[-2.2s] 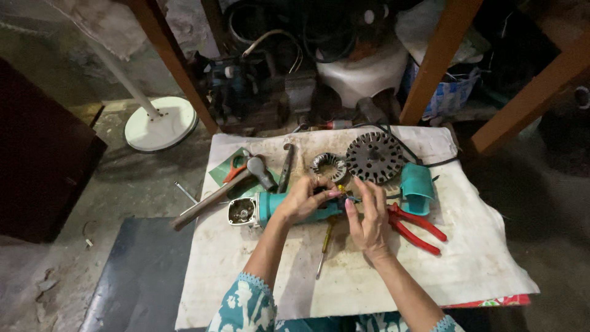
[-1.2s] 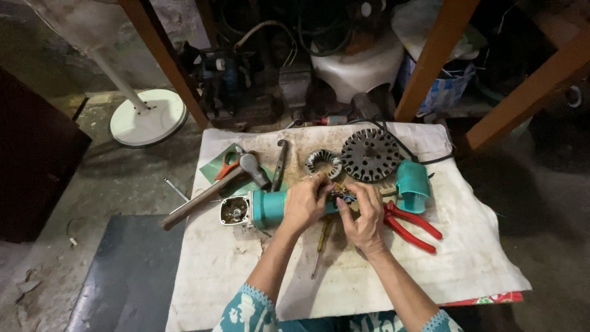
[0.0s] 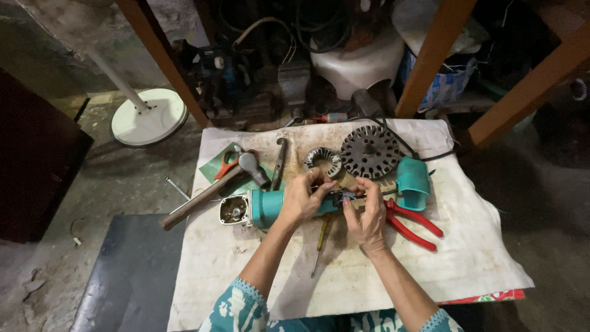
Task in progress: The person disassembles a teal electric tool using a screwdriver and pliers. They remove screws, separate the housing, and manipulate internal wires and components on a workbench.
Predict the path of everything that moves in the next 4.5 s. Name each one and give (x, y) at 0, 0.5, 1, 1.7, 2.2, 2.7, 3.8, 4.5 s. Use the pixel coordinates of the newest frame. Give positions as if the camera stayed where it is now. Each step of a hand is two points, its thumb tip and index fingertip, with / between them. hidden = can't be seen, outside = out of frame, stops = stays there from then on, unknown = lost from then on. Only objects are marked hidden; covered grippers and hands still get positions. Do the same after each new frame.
left hand: (334, 184)/(326, 184) (338, 184)/(330, 182) (340, 179)/(330, 182) (339, 183)/(333, 183) (339, 184)/(333, 182) (338, 186)/(335, 183) (341, 194)/(341, 186) (341, 182)/(337, 181)

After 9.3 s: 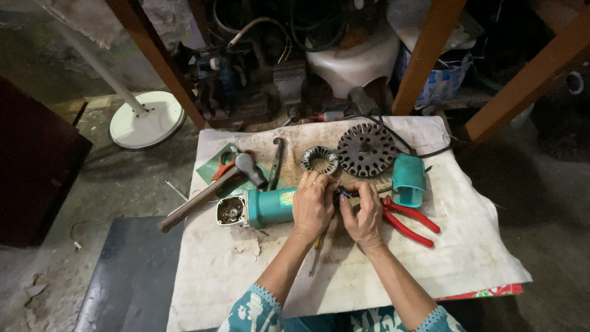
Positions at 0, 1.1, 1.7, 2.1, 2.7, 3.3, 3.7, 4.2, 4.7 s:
left hand: (334, 184)/(331, 182) (334, 185)/(331, 183) (334, 185)/(331, 185) (334, 187)/(331, 187) (334, 190)/(333, 186) (337, 188)/(331, 177) (318, 178)/(316, 185) (303, 173)/(296, 174) (301, 173)/(296, 176)
right hand: (343, 195)/(351, 189) (342, 195)/(351, 189) (343, 196)/(351, 190) (343, 196)/(350, 190) (344, 196)/(351, 190) (343, 198)/(351, 190) (345, 197)/(350, 194) (331, 200)/(333, 193) (335, 216)/(335, 211)

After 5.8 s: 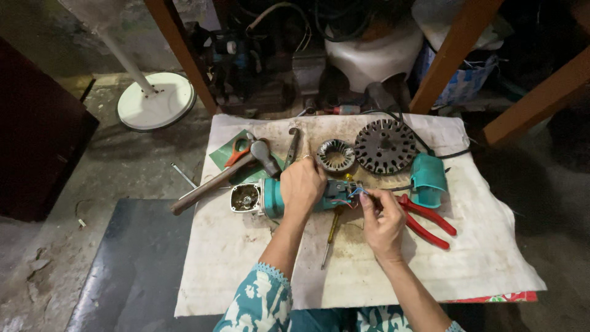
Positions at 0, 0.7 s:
right hand: (362, 194)/(367, 192) (358, 176)/(358, 178)

